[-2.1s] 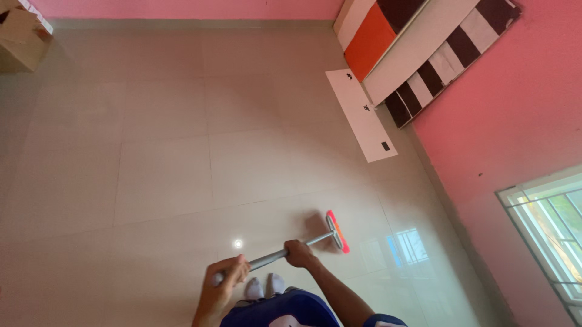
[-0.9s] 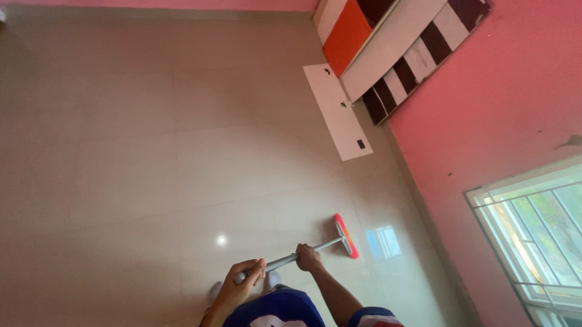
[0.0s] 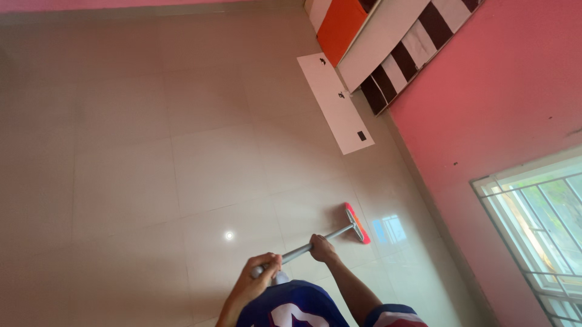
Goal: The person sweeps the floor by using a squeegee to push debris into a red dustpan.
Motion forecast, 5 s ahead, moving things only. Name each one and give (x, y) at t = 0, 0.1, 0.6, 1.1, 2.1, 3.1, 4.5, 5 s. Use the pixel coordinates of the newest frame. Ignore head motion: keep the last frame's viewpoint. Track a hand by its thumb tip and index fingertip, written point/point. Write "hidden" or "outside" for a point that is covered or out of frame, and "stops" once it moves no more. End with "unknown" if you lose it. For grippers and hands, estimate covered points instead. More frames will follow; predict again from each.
red squeegee with gray handle: (303, 250) (303, 253) (256, 237) (342, 231) (346, 224) (401, 221) (403, 210) (426, 208)
left hand: (280, 259)/(282, 272) (281, 259)/(280, 272) (214, 237)/(207, 263) (330, 231)/(328, 247) (339, 221)/(335, 239) (410, 216)/(407, 235) (422, 195)/(412, 216) (442, 200)/(440, 219)
right hand: (307, 245)/(309, 242) (304, 244)/(307, 243) (257, 241)/(261, 237) (341, 228)/(339, 227) (338, 223)/(340, 222) (385, 221)/(384, 220) (381, 221)/(381, 217) (405, 215)/(403, 212)

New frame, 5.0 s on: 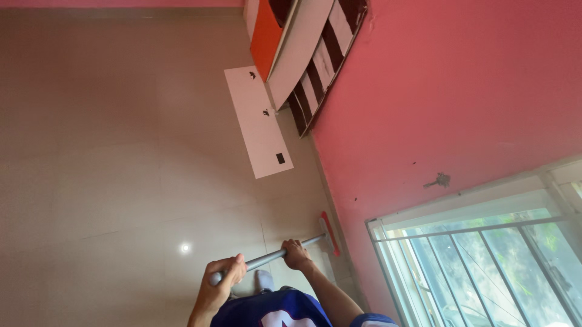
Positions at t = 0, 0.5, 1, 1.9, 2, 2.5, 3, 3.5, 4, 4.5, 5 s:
red squeegee with gray handle: (276, 255) (254, 259) (252, 258) (207, 272) (187, 274) (178, 285) (178, 296) (86, 302) (123, 308) (75, 318) (89, 317)
left hand: (240, 257)/(231, 282) (205, 272)/(196, 293) (220, 260)/(217, 280) (162, 280)/(162, 292) (135, 280)/(135, 296) (109, 308)/(112, 323) (119, 313)/outside outside outside outside outside
right hand: (282, 255)/(281, 251) (263, 259)/(265, 256) (262, 256)/(262, 253) (225, 268)/(228, 264) (206, 271)/(211, 266) (205, 279)/(210, 273) (204, 285)/(209, 280) (126, 294)/(134, 285) (158, 298)/(164, 291) (115, 310)/(127, 299) (129, 303)/(135, 297)

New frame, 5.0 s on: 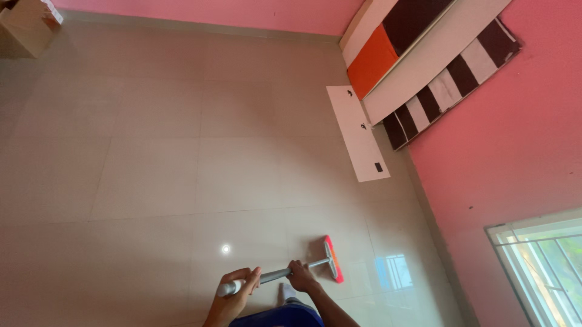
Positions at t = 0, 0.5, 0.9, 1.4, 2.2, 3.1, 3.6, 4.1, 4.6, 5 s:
red squeegee with gray handle: (281, 273) (234, 271) (271, 289) (218, 281) (184, 278) (209, 286) (165, 285) (148, 292) (93, 301) (146, 313)
left hand: (260, 268)/(252, 291) (190, 268)/(185, 290) (242, 291)/(237, 304) (171, 283)/(165, 301) (134, 280)/(136, 298) (167, 288)/(178, 295) (80, 296)/(83, 319) (90, 291)/(79, 317) outside outside
right hand: (283, 274)/(286, 269) (244, 275)/(248, 269) (276, 284)/(281, 279) (228, 284)/(234, 278) (202, 275)/(205, 272) (214, 280)/(224, 280) (185, 284)/(192, 280) (175, 283)/(177, 281) (132, 294)/(140, 288) (172, 302)/(176, 300)

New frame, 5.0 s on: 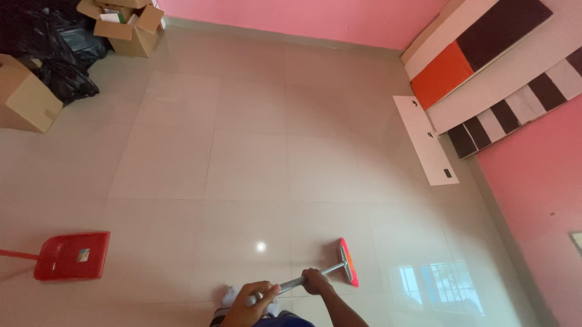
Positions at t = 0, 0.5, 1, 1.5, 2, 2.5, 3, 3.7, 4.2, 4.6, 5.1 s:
red squeegee with gray handle: (296, 282) (223, 275) (243, 279) (207, 274) (233, 284) (154, 279) (185, 294) (163, 295) (67, 289) (108, 294) (92, 282)
left hand: (275, 284)/(267, 302) (179, 268)/(166, 297) (212, 278)/(201, 298) (146, 272)/(138, 300) (198, 280)/(191, 303) (72, 277)/(61, 306) (137, 293)/(123, 317) (97, 295)/(91, 318) outside (24, 293)/(11, 323) outside
right hand: (299, 278)/(300, 277) (236, 276)/(239, 274) (251, 272)/(255, 273) (224, 273)/(227, 269) (248, 281)/(247, 279) (178, 275)/(186, 275) (204, 287)/(207, 288) (189, 285)/(191, 282) (108, 280)/(121, 281) (143, 282)/(148, 283) (137, 281)/(140, 276)

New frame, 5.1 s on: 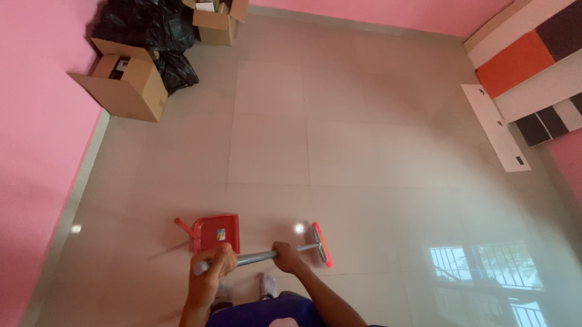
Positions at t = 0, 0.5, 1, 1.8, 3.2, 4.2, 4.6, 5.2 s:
red squeegee with gray handle: (266, 255) (239, 251) (239, 246) (209, 244) (168, 241) (187, 235) (195, 235) (240, 230)
left hand: (225, 245)/(220, 271) (208, 236)/(196, 261) (197, 231)/(194, 255) (146, 229)/(141, 255) (103, 222)/(96, 248) (131, 214)/(122, 239) (148, 211)/(138, 238) (205, 215)/(201, 215)
right hand: (273, 256)/(275, 252) (249, 250)/(249, 248) (251, 246)/(252, 243) (224, 248)/(226, 242) (191, 247)/(194, 241) (213, 242)/(213, 239) (215, 240)/(214, 235) (252, 237)/(255, 236)

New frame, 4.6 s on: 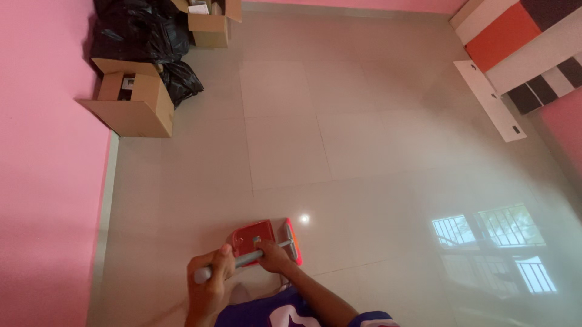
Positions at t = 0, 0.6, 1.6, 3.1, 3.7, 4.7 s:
red squeegee with gray handle: (252, 257) (295, 245) (303, 220) (289, 181) (295, 181) (290, 184)
red long-handled dustpan: (252, 237) (252, 237) (265, 245) (233, 195) (236, 190) (258, 148)
left hand: (225, 247)/(219, 276) (283, 242)/(276, 242) (259, 244)/(259, 234) (215, 189)/(213, 180) (225, 173)/(209, 162) (272, 156)/(274, 176)
right hand: (259, 255)/(257, 250) (295, 247)/(297, 245) (306, 224)/(312, 224) (295, 182)/(296, 179) (300, 184)/(304, 185) (287, 199)/(289, 194)

